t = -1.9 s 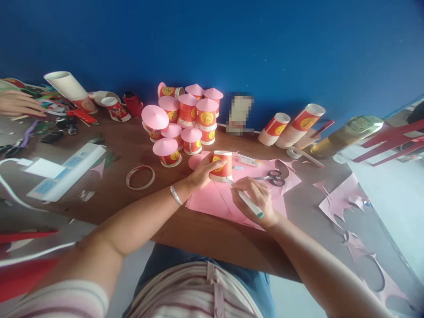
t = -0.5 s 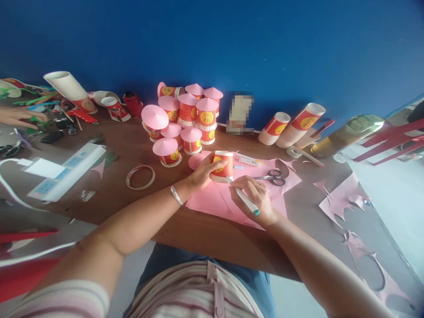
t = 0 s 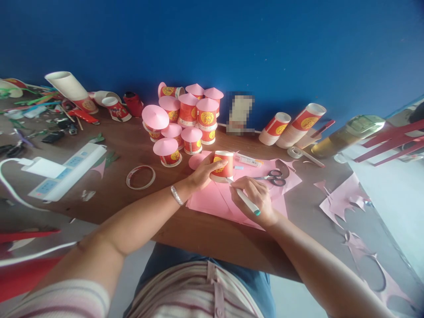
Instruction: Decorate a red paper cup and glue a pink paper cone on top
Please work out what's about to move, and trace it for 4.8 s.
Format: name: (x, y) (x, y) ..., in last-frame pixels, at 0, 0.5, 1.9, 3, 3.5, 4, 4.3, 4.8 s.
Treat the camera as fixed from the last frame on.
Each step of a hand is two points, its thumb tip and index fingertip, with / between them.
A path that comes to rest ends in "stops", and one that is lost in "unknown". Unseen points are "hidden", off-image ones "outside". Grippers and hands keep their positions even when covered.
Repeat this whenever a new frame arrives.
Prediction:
right hand: (236, 186)/(233, 191) (235, 187)/(232, 190) (228, 195)/(226, 196) (237, 187)/(235, 191) (236, 187)/(235, 191) (236, 188)/(234, 192) stops

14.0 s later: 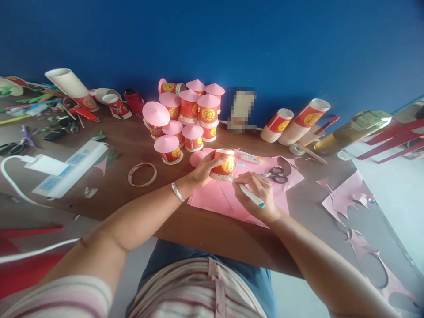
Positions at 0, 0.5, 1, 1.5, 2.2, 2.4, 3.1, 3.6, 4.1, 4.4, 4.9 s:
right hand: (238, 181)/(236, 187) (238, 182)/(237, 188) (237, 183)/(235, 189) (238, 182)/(237, 188) (236, 188)/(234, 193) (234, 189)/(232, 193) (232, 191)/(230, 194) (236, 185)/(235, 189) (236, 186)/(235, 191) stops

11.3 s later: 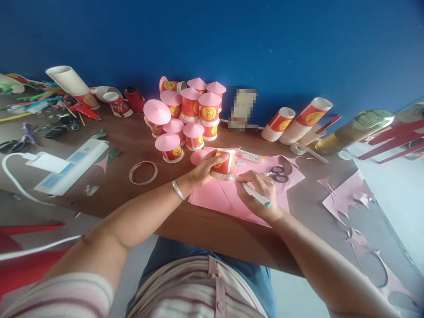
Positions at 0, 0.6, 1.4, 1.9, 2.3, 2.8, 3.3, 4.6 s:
white marker with green end: (256, 194) (255, 194) (255, 199) (253, 199) (250, 200) (256, 195) (254, 196) (255, 192)
left hand: (228, 155)/(233, 157) (228, 154)/(236, 154) (228, 154)/(233, 154) (227, 151)/(231, 148) (232, 159)/(234, 155) (228, 155)/(238, 152) (229, 157)/(241, 154) (229, 158)/(237, 155)
right hand: (241, 179)/(238, 185) (239, 181)/(238, 187) (237, 186)/(236, 191) (234, 187)/(232, 191) (232, 191)/(230, 193) (238, 184)/(235, 187) (236, 185)/(234, 187) (240, 180)/(237, 185)

